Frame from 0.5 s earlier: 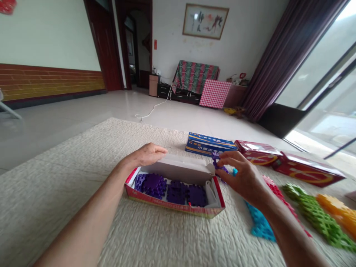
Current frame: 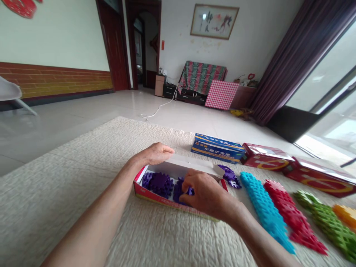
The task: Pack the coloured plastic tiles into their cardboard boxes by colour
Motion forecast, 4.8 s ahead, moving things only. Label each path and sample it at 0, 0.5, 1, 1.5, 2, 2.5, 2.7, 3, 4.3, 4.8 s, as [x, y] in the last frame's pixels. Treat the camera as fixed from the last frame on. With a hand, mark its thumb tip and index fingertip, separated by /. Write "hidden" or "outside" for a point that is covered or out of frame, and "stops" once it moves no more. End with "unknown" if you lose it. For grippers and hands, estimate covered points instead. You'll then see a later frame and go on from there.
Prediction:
red and yellow cardboard box: [177, 191] [179, 193] [176, 191] [176, 192] [177, 192] [180, 194] [179, 194] [179, 193] [183, 195] [178, 198]
purple plastic tile: hidden hidden [223, 170] [224, 171] [225, 172] [207, 178] [203, 195] stops
purple plastic tile: hidden hidden hidden hidden hidden hidden hidden hidden [227, 163] [173, 182]
right hand: [183, 196]/[184, 196] [237, 161]/[237, 165] [232, 174]/[223, 170] [227, 177]/[222, 172] [228, 174]/[223, 173] [216, 187]/[214, 188] [211, 201]/[207, 203] [217, 190]/[216, 190] [226, 167]/[227, 165] [175, 188]/[174, 181]

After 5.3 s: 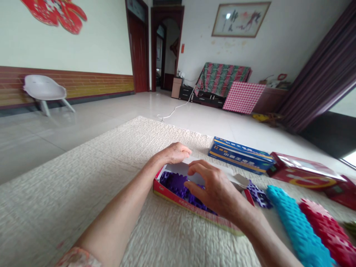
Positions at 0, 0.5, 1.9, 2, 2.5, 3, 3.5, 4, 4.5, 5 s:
purple plastic tile: hidden hidden [249, 178] [226, 183] [202, 197] stops
purple plastic tile: hidden hidden hidden hidden hidden [258, 194] [252, 189] [244, 185] [223, 206] [223, 206]
purple plastic tile: hidden hidden hidden hidden hidden [259, 187] [259, 187] [259, 187] [259, 187] [248, 183]
right hand: [189, 182]/[189, 177] [270, 187]/[264, 184] [251, 186]/[246, 167] [231, 195]/[224, 173] [222, 187]/[218, 175] [273, 188]/[257, 178] [263, 202]/[246, 187] [252, 197]/[242, 174] [249, 195]/[239, 182] [252, 191]/[241, 176]

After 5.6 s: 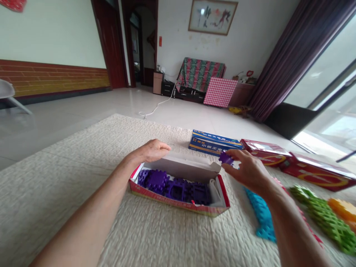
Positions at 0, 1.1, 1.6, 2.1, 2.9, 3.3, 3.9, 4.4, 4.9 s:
red and yellow cardboard box: [179, 191] [179, 190] [177, 190] [191, 218] [192, 224] [191, 228] [191, 235] [189, 245] [192, 240]
purple plastic tile: [226, 159] [200, 190] [200, 190] hidden hidden hidden hidden hidden hidden
left hand: [167, 153]/[171, 153] [159, 136]/[164, 135] [136, 150]/[140, 153] [149, 161]/[156, 167] [152, 167]/[153, 159] [154, 171]/[154, 162] [144, 184]/[148, 172] [127, 226]/[146, 175] [138, 212]/[147, 175]
right hand: [223, 164]/[224, 153] [235, 161]/[234, 152] unknown

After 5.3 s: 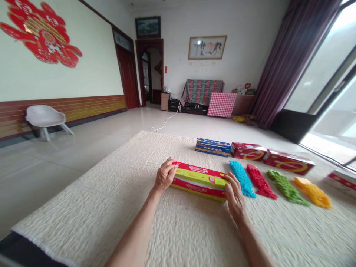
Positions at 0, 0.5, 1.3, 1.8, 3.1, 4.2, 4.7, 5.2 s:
red and yellow cardboard box: [199, 182] [201, 182] [200, 181] [201, 178] [175, 143] stops
left hand: [176, 169]/[179, 168] [181, 175]/[184, 172] [198, 185]/[199, 176] [197, 185]/[201, 176] [174, 145]/[175, 141] [197, 167]/[199, 169] [200, 172]/[202, 175] [201, 163]/[202, 166]
right hand: [227, 185]/[224, 177] [226, 190]/[222, 183] [216, 190]/[215, 182] [219, 185]/[222, 176] [191, 160]/[188, 154] [204, 171]/[200, 170] [216, 183]/[211, 183] [215, 183]/[210, 182]

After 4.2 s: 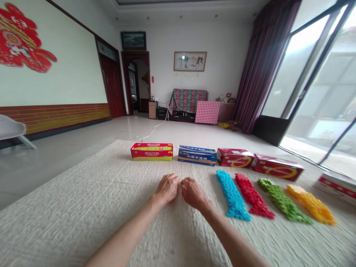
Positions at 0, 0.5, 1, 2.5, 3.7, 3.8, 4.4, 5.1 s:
blue cardboard box: [197, 155] [197, 155] [197, 155] [185, 185] [182, 194] [182, 195] [181, 191] [181, 192]
left hand: [177, 182]/[180, 184] [180, 189]/[183, 192] [182, 177]/[184, 180] [182, 186]/[179, 192] [172, 177]/[170, 171] [171, 175]/[169, 169] [159, 173]/[160, 161] [166, 176]/[164, 169]
right hand: [186, 188]/[181, 187] [200, 205]/[193, 204] [199, 204]/[192, 204] [202, 196]/[200, 194] [212, 194]/[207, 195] [212, 193]/[207, 193] [211, 190]/[213, 175] [204, 189]/[206, 180]

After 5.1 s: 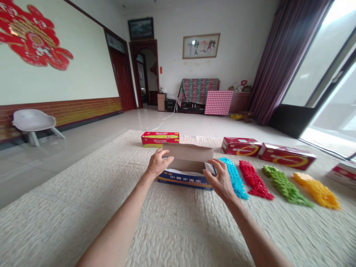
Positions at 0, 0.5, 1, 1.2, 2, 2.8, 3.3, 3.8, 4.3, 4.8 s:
blue cardboard box: [185, 174] [189, 171] [192, 172] [192, 173] [192, 172] [191, 176] [190, 172] [190, 167] [194, 161] [194, 161]
left hand: [171, 158]/[170, 152] [168, 164]/[170, 150] [167, 157]/[169, 150] [162, 156]/[164, 147] [165, 162]/[170, 156] [164, 166]/[169, 163] [168, 158]/[170, 156] [170, 153]/[172, 151] [188, 160]/[192, 158] [210, 182]/[213, 183]
right hand: [205, 169]/[207, 162] [218, 161]/[214, 159] [227, 166]/[226, 158] [224, 166]/[223, 162] [220, 170]/[215, 159] [223, 177]/[216, 165] [218, 170]/[213, 162] [216, 162]/[212, 157] [230, 158]/[227, 155] [225, 169]/[221, 161]

